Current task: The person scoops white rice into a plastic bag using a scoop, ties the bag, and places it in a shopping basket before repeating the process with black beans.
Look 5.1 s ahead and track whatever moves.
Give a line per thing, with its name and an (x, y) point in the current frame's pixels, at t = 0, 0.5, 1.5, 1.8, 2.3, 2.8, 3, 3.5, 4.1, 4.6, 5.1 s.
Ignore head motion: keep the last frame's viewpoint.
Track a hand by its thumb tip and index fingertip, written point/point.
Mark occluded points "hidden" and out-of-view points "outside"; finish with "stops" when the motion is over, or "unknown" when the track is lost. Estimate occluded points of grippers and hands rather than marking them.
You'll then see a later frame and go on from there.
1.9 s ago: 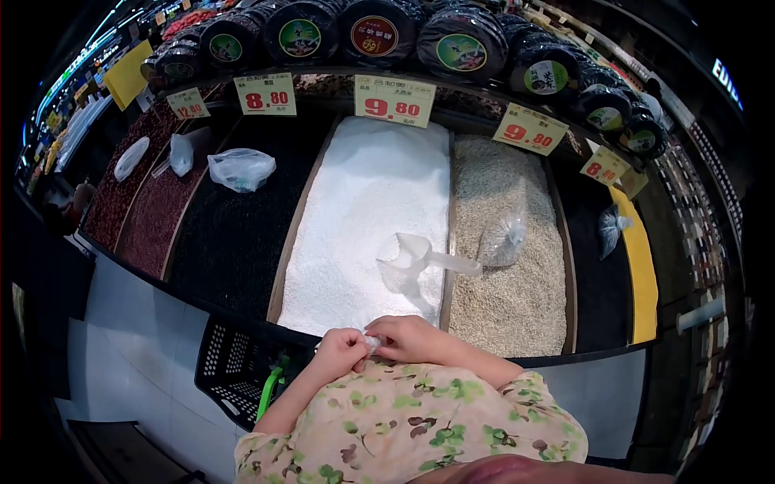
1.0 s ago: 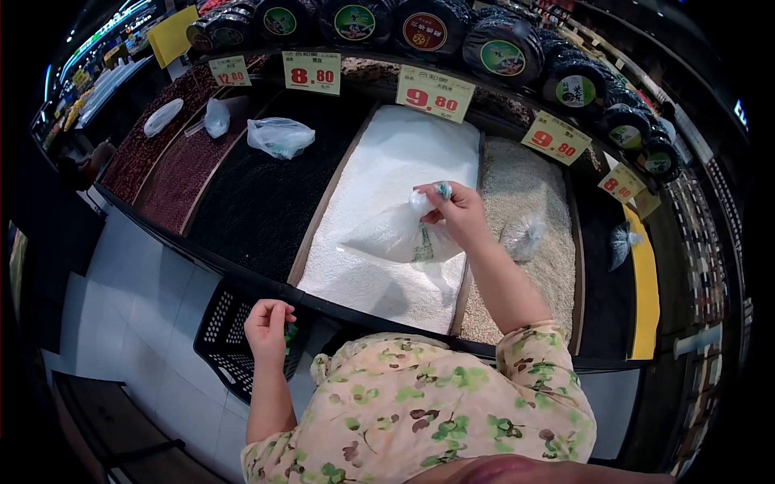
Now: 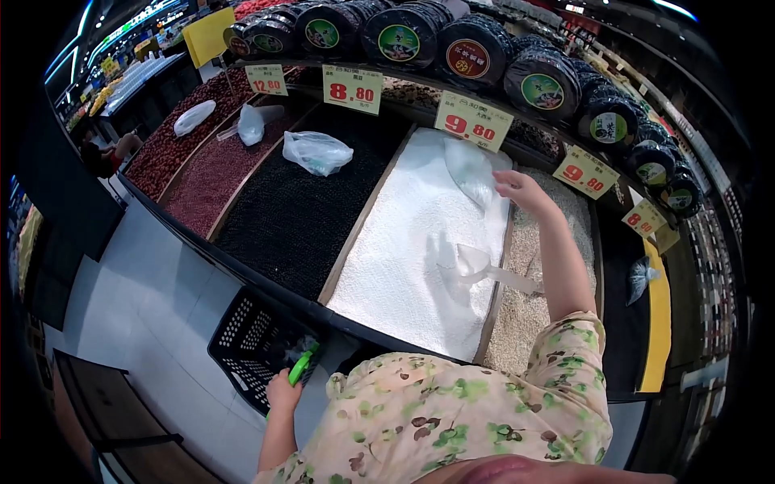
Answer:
clear plastic scoop: (475, 265) (475, 265) (478, 263) (463, 252) (429, 265) (378, 266) (360, 257) (327, 229) stops
black shopping basket with green handle: (263, 347) (263, 347) (235, 334) (225, 324) (211, 320) (193, 312) (189, 310) (194, 299) (199, 287) (195, 285) (186, 278)
left hand: (301, 384)/(289, 371) (296, 379)/(290, 377) (257, 354)/(252, 353) (249, 348)/(244, 346) (250, 346)/(245, 345) (232, 332)/(229, 332) (227, 328)/(225, 327) (226, 326)/(225, 326) (221, 319)/(219, 320) (215, 315)/(212, 316) (206, 306)/(202, 309)
right hand: (497, 188)/(496, 173) (536, 297)/(546, 284) (472, 261)/(488, 249) (457, 257)/(471, 233) (426, 269)/(454, 251) (384, 272)/(407, 258) (364, 257)/(387, 242) (314, 234)/(326, 213) (313, 226)/(322, 203) stops

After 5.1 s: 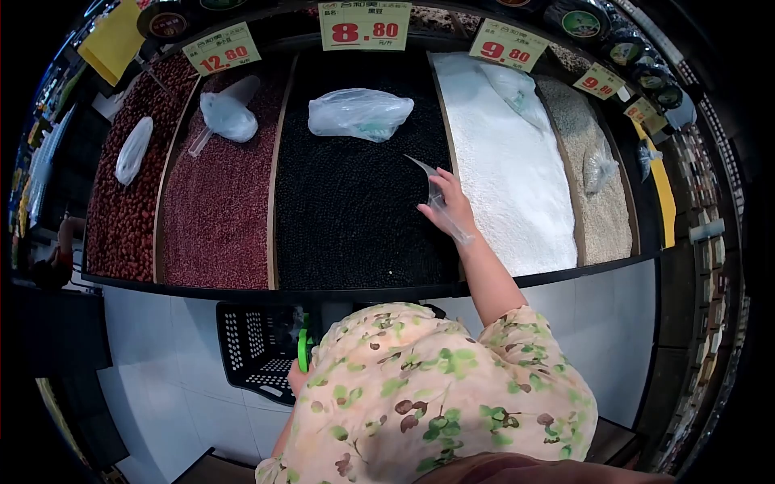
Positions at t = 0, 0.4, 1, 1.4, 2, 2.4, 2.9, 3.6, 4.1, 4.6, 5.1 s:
black shopping basket with green handle: (266, 348) (248, 342) (245, 337) (243, 336) (245, 339) (248, 345) stops
clear plastic bag for black beans: (360, 115) (360, 115) (360, 115) (360, 115) (360, 115) (360, 115) (360, 115) (362, 114) (362, 147) (364, 268) (362, 276)
left hand: (313, 360)/(307, 364) (311, 324)/(303, 328) (311, 309)/(301, 313) (310, 310)/(300, 313) (308, 315)/(298, 319) (303, 332)/(293, 336) (286, 321)/(275, 322) (326, 100)/(304, 106) (318, 150)/(316, 144) (316, 280)/(318, 271) (319, 288)/(313, 287)
right hand: (423, 207)/(433, 176) (424, 209)/(437, 178) (423, 208)/(437, 176) (423, 207)/(437, 175) (423, 207)/(438, 174) (423, 206)/(437, 173) (423, 207)/(434, 172) (424, 206)/(438, 174) (425, 206)/(438, 173) (427, 198)/(442, 168) (440, 186)/(449, 173)

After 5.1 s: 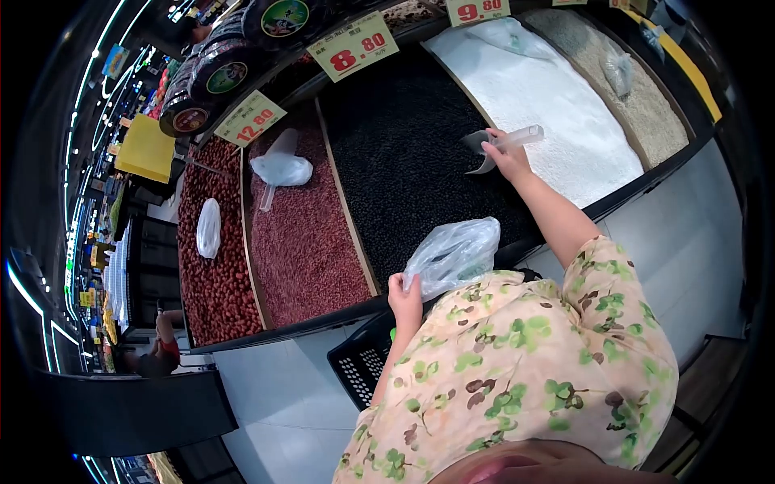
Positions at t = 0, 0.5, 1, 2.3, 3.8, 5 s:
clear plastic scoop: (490, 148) (489, 148) (487, 150) (469, 230) (463, 169) (473, 220)
left hand: (415, 277)/(410, 279) (415, 272)/(401, 262) (419, 273)/(427, 266) (435, 268)/(413, 241) (428, 270)/(419, 254) (419, 285)/(401, 262)
right hand: (483, 145)/(487, 133) (491, 138)/(487, 132) (497, 134)/(488, 131) (470, 237)/(455, 211) (465, 161)/(468, 154) (500, 196)/(484, 185)

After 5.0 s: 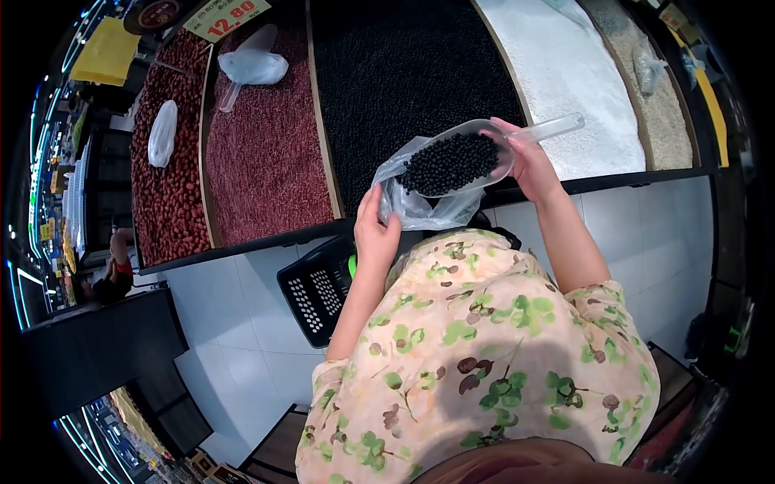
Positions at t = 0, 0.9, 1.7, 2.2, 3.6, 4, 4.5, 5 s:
clear plastic scoop: (472, 155) (485, 145) (481, 87) (479, 91) (514, 105) (501, 75) (484, 78) (491, 99)
clear plastic bag for black beans: (424, 197) (424, 188) (428, 170) stops
left hand: (393, 215)/(377, 185) (393, 202)/(373, 173) (392, 179)/(380, 157) (391, 182)/(379, 158) (398, 188)/(387, 162) (395, 179)/(385, 155) (392, 179)/(381, 156) (391, 184)/(379, 160)
right hand: (511, 137)/(492, 120) (503, 157)/(499, 118) (487, 79)/(488, 75) (507, 87)/(501, 82) (530, 113)/(529, 86) (508, 73)/(514, 63) (492, 71)/(495, 68) (531, 98)/(522, 88)

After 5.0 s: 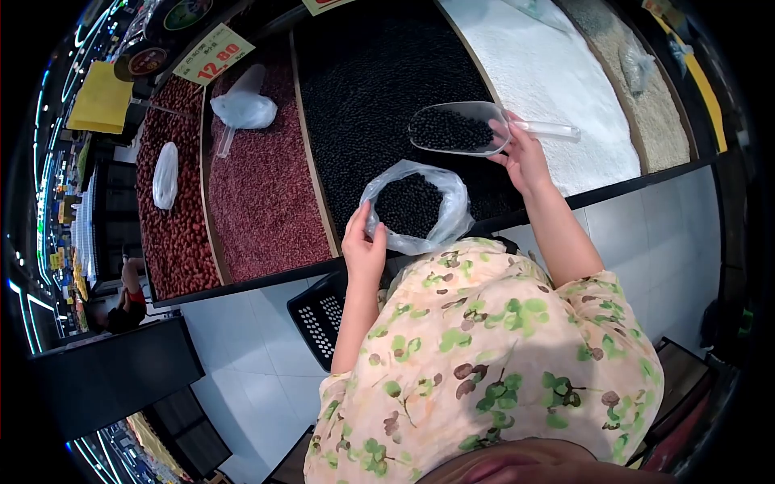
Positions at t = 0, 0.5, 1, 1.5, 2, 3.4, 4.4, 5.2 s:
clear plastic scoop: (472, 129) (448, 188) (477, 151) (463, 124) (466, 127) (446, 191) (490, 128) (490, 128)
clear plastic bag for black beans: (415, 207) (417, 215) (416, 215) (413, 207) (412, 206) (408, 215) (416, 208) (428, 178)
left hand: (381, 225)/(367, 202) (381, 232)/(367, 207) (382, 235)/(367, 209) (378, 232)/(365, 207) (378, 227)/(365, 203) (374, 239)/(362, 213) (368, 222)/(356, 209) (311, 189)/(327, 189)
right hand: (511, 125)/(503, 113) (467, 187)/(461, 161) (506, 147)/(500, 125) (473, 118)/(478, 107) (489, 125)/(491, 115) (462, 209)/(453, 173) (469, 188)/(471, 176) (512, 112)/(504, 109)

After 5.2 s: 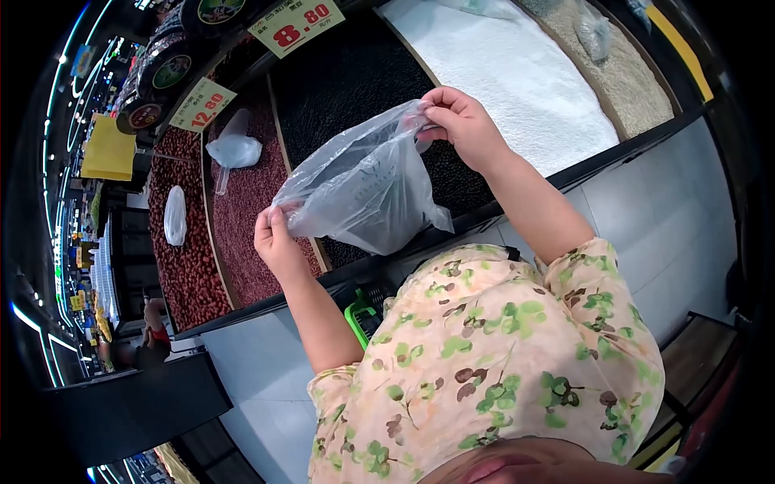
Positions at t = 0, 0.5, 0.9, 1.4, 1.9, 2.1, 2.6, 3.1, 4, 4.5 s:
clear plastic bag for black beans: (363, 184) (373, 188) (373, 174) (381, 188) (382, 188) (387, 185) (390, 173) (458, 212) (417, 200) (456, 230)
left hand: (275, 208)/(288, 207) (272, 233)/(273, 216) (384, 243)/(351, 212) (372, 214)/(370, 208) (402, 220)/(387, 201) (386, 208)/(378, 197) (399, 197)/(375, 176) (456, 217)/(450, 196) (394, 289)/(392, 258) (398, 247)/(402, 237)
right hand: (427, 107)/(419, 108) (460, 133)/(450, 113) (437, 207)/(431, 159) (415, 211)/(413, 203) (395, 222)/(392, 213) (401, 221)/(394, 201) (415, 256)/(399, 187) (430, 241)/(415, 218) (454, 227)/(451, 219) (483, 220)/(473, 214)

